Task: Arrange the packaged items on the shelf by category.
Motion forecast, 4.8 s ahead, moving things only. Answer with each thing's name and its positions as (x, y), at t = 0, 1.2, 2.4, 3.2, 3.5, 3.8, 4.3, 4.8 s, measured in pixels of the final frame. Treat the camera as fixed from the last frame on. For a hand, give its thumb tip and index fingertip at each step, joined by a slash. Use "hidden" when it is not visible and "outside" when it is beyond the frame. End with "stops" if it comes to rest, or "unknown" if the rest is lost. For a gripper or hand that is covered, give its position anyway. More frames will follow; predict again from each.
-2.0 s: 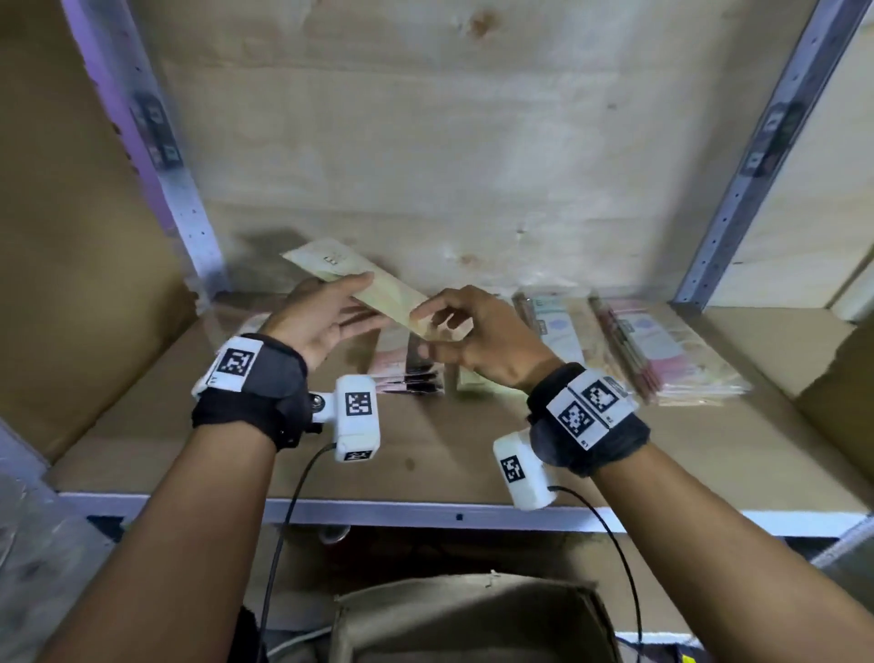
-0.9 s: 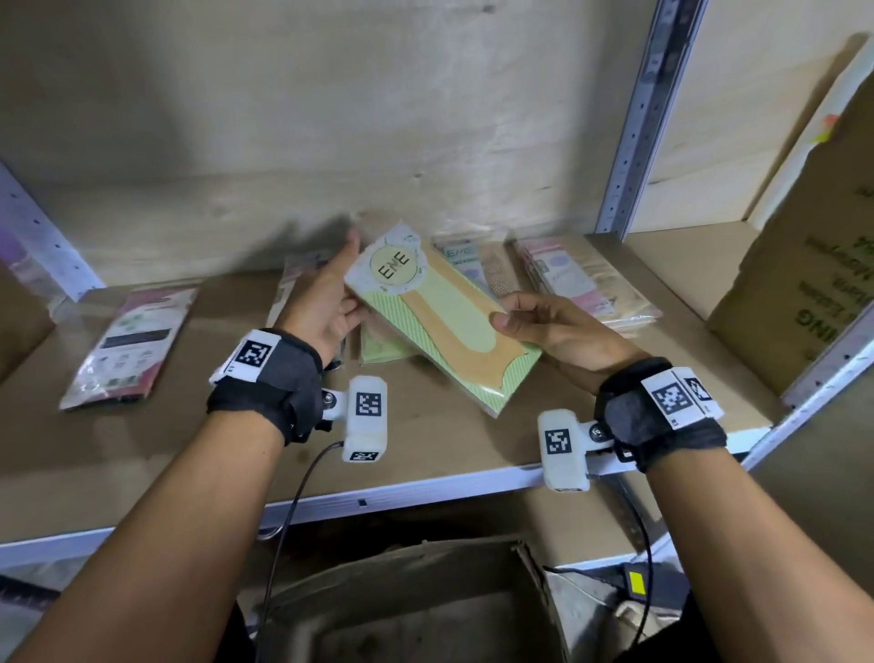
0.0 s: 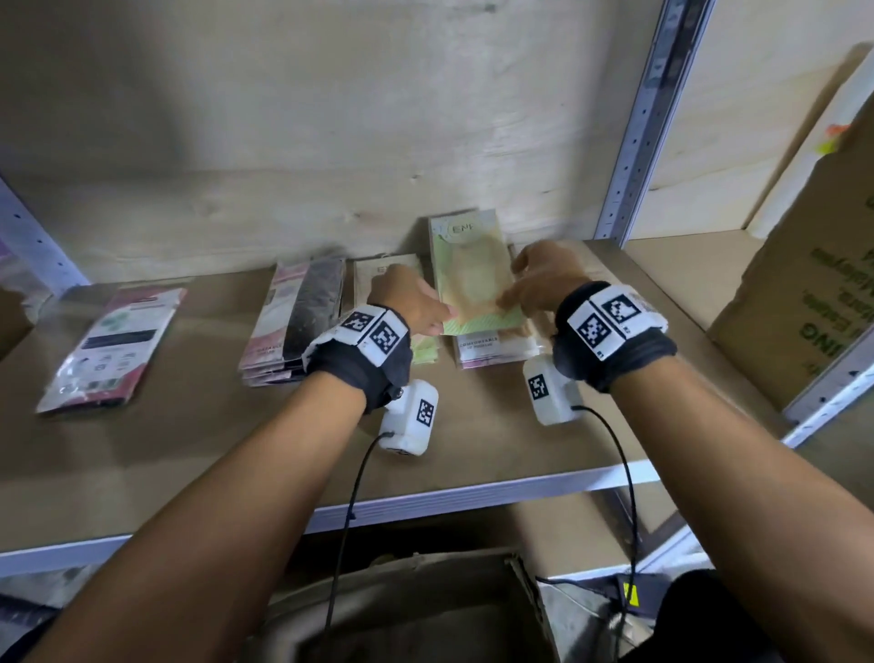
green and beige sock packet: (472, 271) (477, 293) (484, 296) (388, 299) (387, 304) (379, 291) stops
left hand: (454, 312)/(440, 307) (458, 300)/(444, 302) (478, 313)/(456, 311) (366, 288)/(349, 291) (376, 295)/(355, 291) (359, 284)/(348, 287) (473, 290)/(451, 287) (478, 297)/(460, 304)
right hand: (496, 306)/(512, 272) (505, 319)/(521, 267) (501, 324)/(522, 289) (398, 314)/(427, 281) (397, 322)/(426, 291) (407, 300)/(432, 279) (512, 295)/(515, 277) (514, 299)/(509, 269)

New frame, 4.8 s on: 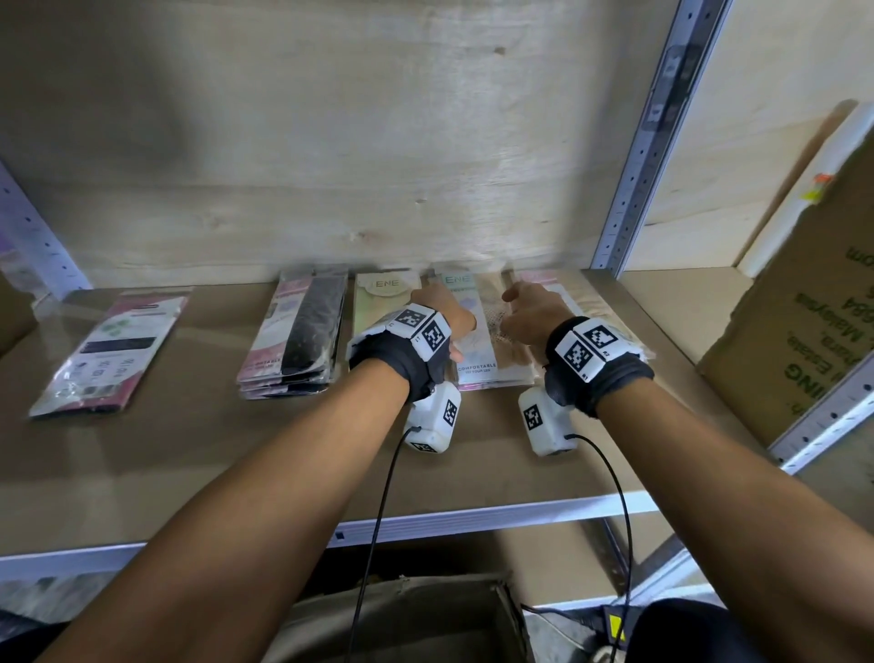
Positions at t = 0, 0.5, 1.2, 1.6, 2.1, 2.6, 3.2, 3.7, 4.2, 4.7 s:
pink and black stocking packet: (112, 351) (112, 351) (112, 351) (125, 355) (163, 291) (383, 342) (428, 344) (413, 350) (389, 340) (405, 288)
left hand: (475, 321)/(457, 327) (458, 302)/(440, 299) (76, 330)/(67, 333) (83, 385)/(78, 397) (170, 256)/(203, 281) (344, 301)/(345, 291) (336, 284)/(355, 298) (303, 245)/(311, 303) (298, 255)/(331, 278) (349, 297)/(376, 329)
right hand: (510, 325)/(506, 295) (502, 321)/(505, 286) (164, 329)/(159, 328) (126, 375)/(140, 370) (218, 356)/(203, 311) (448, 346)/(438, 332) (502, 346)/(492, 324) (488, 345)/(475, 324) (467, 341)/(453, 321) (456, 329)/(462, 309)

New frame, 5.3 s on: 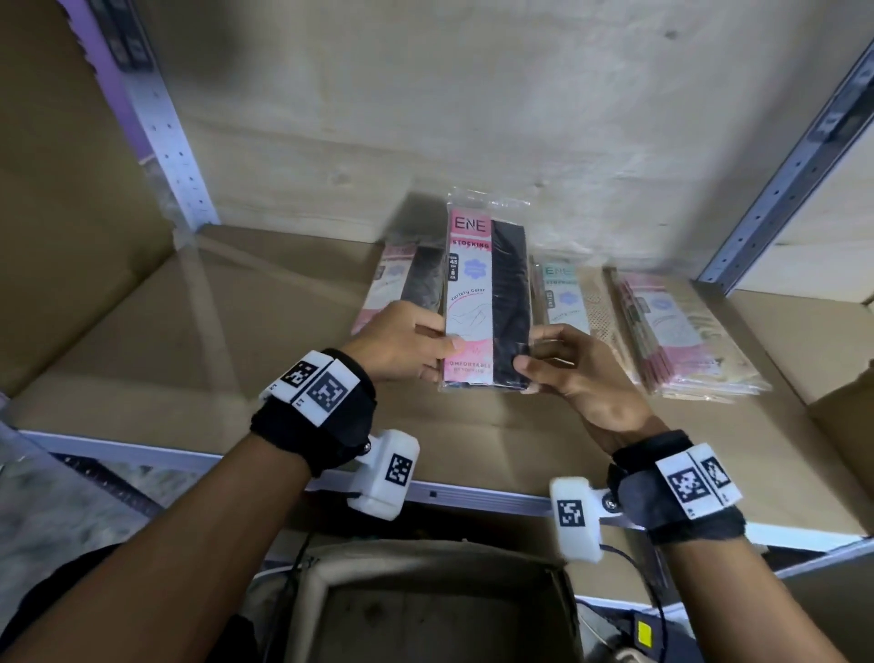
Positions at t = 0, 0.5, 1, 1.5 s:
pink and black stocking packet: (488, 294) (412, 237) (399, 280) (403, 284)
left hand: (459, 345)/(459, 340) (382, 286)/(380, 265) (370, 311)/(363, 297) (381, 310)/(376, 297)
right hand: (517, 361)/(525, 341) (434, 280)/(458, 259) (415, 313)/(435, 301) (415, 316)/(430, 304)

